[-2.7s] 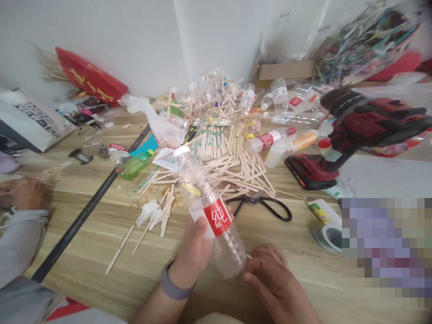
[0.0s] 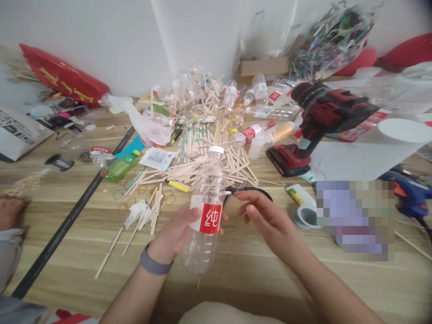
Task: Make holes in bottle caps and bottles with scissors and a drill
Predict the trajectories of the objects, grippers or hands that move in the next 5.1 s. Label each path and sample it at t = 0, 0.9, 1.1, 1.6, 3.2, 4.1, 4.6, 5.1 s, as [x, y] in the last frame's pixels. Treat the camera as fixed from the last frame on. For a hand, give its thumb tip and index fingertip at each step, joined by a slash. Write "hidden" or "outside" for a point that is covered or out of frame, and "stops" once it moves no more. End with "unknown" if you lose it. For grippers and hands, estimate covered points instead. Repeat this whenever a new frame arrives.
clear red-label bottle with wooden spindle: [207, 213] [192, 216] [185, 218] [190, 221] [191, 231] [198, 235] [180, 227] [193, 231]
white plastic pull ring on string: [229, 193] [288, 233] [343, 242] [378, 240] [276, 227] [319, 244] [315, 240] [311, 237]
left hand: [202, 208]/[221, 206] [184, 208]/[205, 213] [177, 209]/[199, 210] [182, 214]/[202, 218] [179, 223]/[207, 223] [194, 229]/[212, 228] [173, 220]/[196, 222] [186, 226]/[205, 225]
right hand: [245, 204]/[237, 203] [293, 232]/[294, 254] [356, 235]/[349, 261] [369, 230]/[369, 251] [280, 220]/[281, 244] [320, 235]/[321, 264] unknown

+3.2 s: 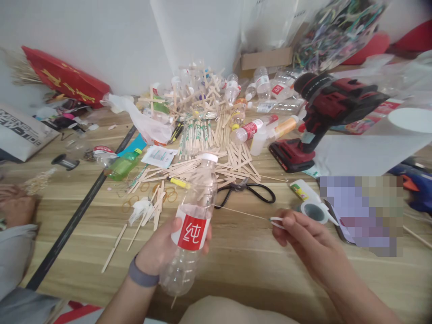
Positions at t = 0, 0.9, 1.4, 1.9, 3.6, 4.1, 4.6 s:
clear red-label bottle with wooden spindle: [192, 227] [199, 230] [181, 223] [194, 226] [194, 226] [184, 225] [187, 218]
white plastic pull ring on string: [278, 222] [323, 239] [318, 236] [314, 233] hidden hidden [315, 233]
left hand: [180, 218]/[208, 219] [195, 225]/[213, 224] [174, 216]/[197, 218] [187, 221]/[206, 220] [188, 224]/[207, 220] [177, 221]/[199, 218] [179, 215]/[200, 208]
right hand: [282, 215]/[284, 240] [324, 230]/[325, 260] unknown

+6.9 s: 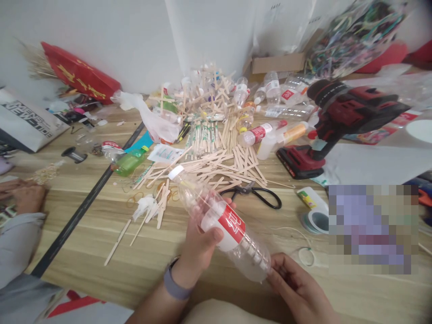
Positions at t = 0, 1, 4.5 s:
left hand: [221, 231]/[216, 195] [224, 234]/[218, 196] [212, 240]/[230, 205]
right hand: [264, 264]/[265, 277] [274, 264]/[274, 289] [258, 262]/[254, 291]

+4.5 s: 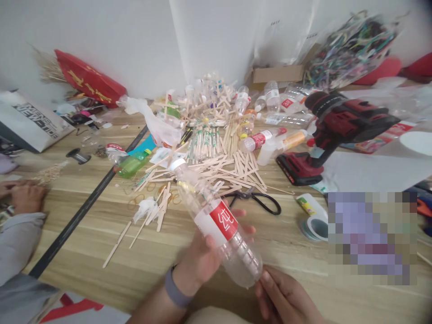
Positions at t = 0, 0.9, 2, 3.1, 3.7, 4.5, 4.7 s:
clear red-label bottle with wooden spindle: [219, 223] [223, 232] [201, 221] [202, 232] [192, 228] [178, 225] [179, 225]
white plastic pull ring on string: hidden hidden [293, 241] [294, 228] [343, 248] hidden hidden
left hand: [212, 241]/[230, 209] [208, 260]/[229, 263] [209, 212]/[212, 206] [212, 224]/[216, 210] [198, 217]/[203, 212] [184, 212]/[190, 208] [186, 212]/[191, 207]
right hand: [257, 266]/[253, 297] [235, 210]/[228, 207] [307, 240]/[306, 264] [285, 224]/[288, 235] [347, 238]/[350, 255] unknown

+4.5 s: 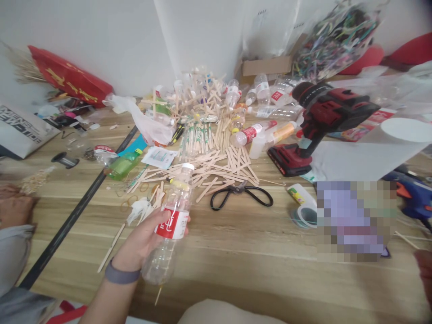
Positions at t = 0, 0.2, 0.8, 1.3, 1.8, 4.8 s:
clear red-label bottle with wooden spindle: [171, 224] [172, 224] [189, 230] [198, 234] [199, 235] [180, 230]
white plastic pull ring on string: hidden hidden [320, 224] [265, 222] [260, 225] hidden
left hand: [176, 211]/[183, 206] [177, 210]/[184, 205] [193, 219]/[202, 209] [206, 225]/[215, 212] [206, 226]/[216, 214] [183, 221]/[191, 204]

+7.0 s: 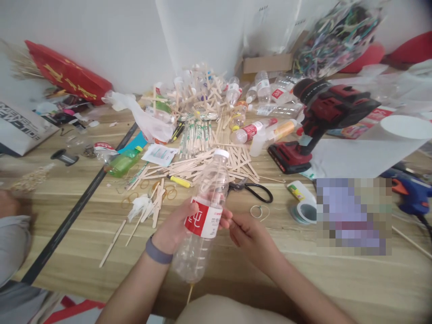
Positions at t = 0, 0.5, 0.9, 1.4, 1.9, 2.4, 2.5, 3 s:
clear red-label bottle with wooden spindle: [203, 218] [205, 205] [203, 207] [203, 207] [201, 205] [200, 207] [198, 205] [196, 206]
left hand: [199, 206]/[224, 200] [203, 202]/[209, 185] [198, 204]/[209, 187] [195, 201]/[206, 183] [192, 198]/[204, 183] [192, 201]/[202, 184] [189, 200]/[200, 182] [186, 200]/[197, 181]
right hand: [224, 219]/[230, 240] [221, 251]/[220, 276] [221, 273]/[229, 270] [224, 276]/[233, 274] [225, 257]/[220, 279] [228, 272]/[232, 272] [228, 261]/[225, 280] [228, 259]/[225, 277]

